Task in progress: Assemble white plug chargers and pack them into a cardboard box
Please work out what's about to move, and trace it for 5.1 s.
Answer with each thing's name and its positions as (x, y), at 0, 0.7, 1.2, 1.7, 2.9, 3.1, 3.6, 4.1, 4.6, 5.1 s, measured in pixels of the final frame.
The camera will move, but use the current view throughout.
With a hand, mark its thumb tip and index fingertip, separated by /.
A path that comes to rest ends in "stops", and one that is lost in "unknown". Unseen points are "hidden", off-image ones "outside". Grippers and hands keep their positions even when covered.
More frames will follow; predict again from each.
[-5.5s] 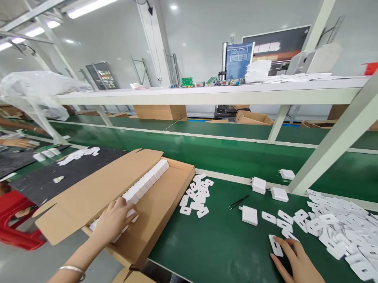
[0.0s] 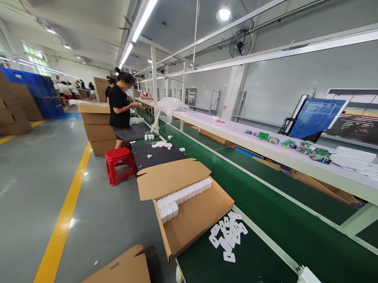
white plug charger: hidden (195, 209) hidden hidden (180, 211) stops
white plug charger: (309, 277) (309, 277) (309, 277) (309, 277) outside outside outside outside outside outside

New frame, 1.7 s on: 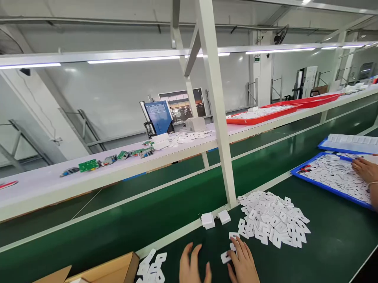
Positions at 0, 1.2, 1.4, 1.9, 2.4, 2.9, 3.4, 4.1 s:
white plug charger: (207, 219) outside outside outside outside outside outside outside
white slotted cover plate: (226, 256) (228, 259) (228, 262) (224, 272) outside outside outside outside
left hand: (201, 250)/(200, 235) outside outside outside outside outside outside outside
right hand: (232, 261)/(226, 252) (230, 263)/(232, 258) (230, 263)/(232, 258) (224, 276)/(226, 266) outside outside outside outside

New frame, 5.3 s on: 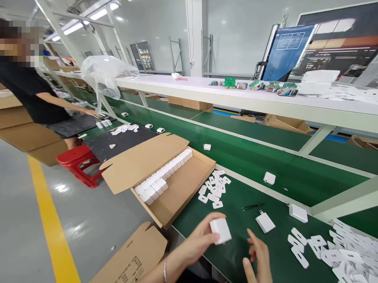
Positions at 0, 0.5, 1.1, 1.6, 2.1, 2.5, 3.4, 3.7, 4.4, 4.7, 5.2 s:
white plug charger: (220, 230) (170, 177) hidden hidden hidden (165, 183) stops
white plug charger: (207, 147) (207, 147) (207, 147) (255, 170) (264, 192) (271, 262) outside (237, 257) (240, 251) stops
white slotted cover plate: (299, 257) (299, 257) (304, 268) (300, 273) outside outside outside (237, 256) (239, 252) stops
left hand: (219, 232)/(223, 216) (172, 181)/(173, 178) (213, 161)/(211, 159) (249, 169)/(243, 170) (248, 180)/(248, 181) (239, 234)/(258, 248) (252, 272)/(264, 272) (240, 246)/(247, 250) (238, 241)/(246, 245) stops

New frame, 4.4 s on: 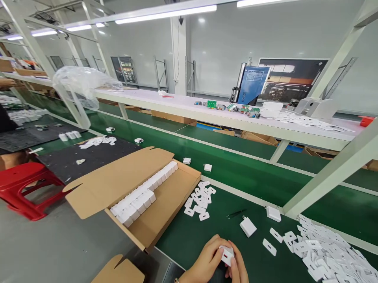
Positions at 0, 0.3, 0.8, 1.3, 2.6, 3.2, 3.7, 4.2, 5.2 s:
white plug charger: (226, 254) (226, 256) (227, 257) (226, 261) (213, 241) (155, 191) (158, 193) stops
white plug charger: (248, 227) (248, 227) (248, 227) (248, 227) (248, 227) (248, 227) (248, 227) (254, 227) (232, 223)
white slotted cover plate: (269, 247) (269, 247) (269, 247) (269, 247) (269, 247) (269, 247) (270, 252) (274, 256) (257, 235)
left hand: (224, 246)/(232, 250) (224, 247)/(232, 251) (224, 249)/(233, 252) (224, 252)/(233, 257) (211, 236)/(216, 221) (159, 192)/(158, 191) (209, 209)/(212, 201) (253, 227)/(257, 220) (226, 211)/(237, 228)
right hand: (232, 254)/(229, 243) (230, 254)/(227, 245) (231, 254)/(227, 249) (233, 255)/(227, 251) (239, 260)/(244, 241) unknown

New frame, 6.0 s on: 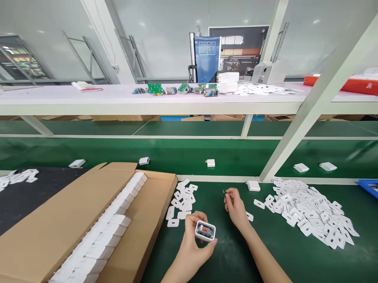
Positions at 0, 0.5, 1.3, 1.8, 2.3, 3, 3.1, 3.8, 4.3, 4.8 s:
white plug charger: (205, 230) (209, 226) (217, 241) (221, 246) (220, 246) (220, 245) (219, 245) (213, 233) (206, 231) (218, 230)
white slotted cover plate: (249, 216) (249, 216) (249, 216) (249, 216) (249, 216) (249, 216) (249, 216) (249, 216) (236, 222) (227, 225)
black tweezers: (225, 194) (239, 219) (270, 228) (272, 261) (271, 258) (267, 252) (267, 251) (271, 252) (229, 215) (229, 215)
left hand: (212, 239)/(201, 228) (216, 234)/(208, 219) (216, 254)/(216, 220) (226, 257)/(221, 218) (223, 255)/(222, 218) (224, 257)/(221, 217) (223, 257)/(221, 217) (211, 238)/(213, 219) (214, 233)/(207, 221) (211, 225)/(218, 219)
right hand: (227, 193)/(226, 194) (240, 212)/(235, 201) (257, 219)/(242, 216) (243, 247)/(238, 248) (244, 243)/(239, 243) (244, 242)/(237, 243) (243, 241)/(237, 241) (248, 237)/(243, 239) (241, 218)/(231, 203) (231, 228)/(229, 224)

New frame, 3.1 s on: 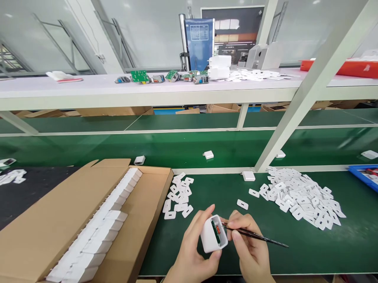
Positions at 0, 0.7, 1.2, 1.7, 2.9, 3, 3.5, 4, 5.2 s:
white plug charger: (214, 233) (208, 222) (202, 220) (214, 219) (217, 221) (216, 221) (217, 221) (209, 226) (123, 206)
white plug charger: (249, 176) (249, 176) (249, 176) (249, 176) (249, 176) (249, 176) (249, 176) (249, 176) (246, 183)
white slotted cover plate: (243, 204) (243, 204) (231, 210) (223, 214) (217, 224) (215, 224) (217, 226) hidden hidden
black tweezers: (258, 237) (263, 237) (224, 204) stops
left hand: (217, 244)/(215, 208) (206, 227)/(207, 209) (210, 223)/(203, 211) (207, 215)/(214, 209) (212, 216)/(222, 216) (210, 217)/(219, 217) (211, 219)/(219, 218) (201, 223)/(204, 207) (128, 203)/(124, 200)
right hand: (235, 229)/(229, 230) (241, 224)/(236, 227) (236, 207)/(227, 193) (226, 216)/(224, 213) (223, 216)/(218, 216) (220, 218)/(216, 218) (215, 222)/(216, 218) (223, 218)/(220, 203) (246, 186)/(251, 177)

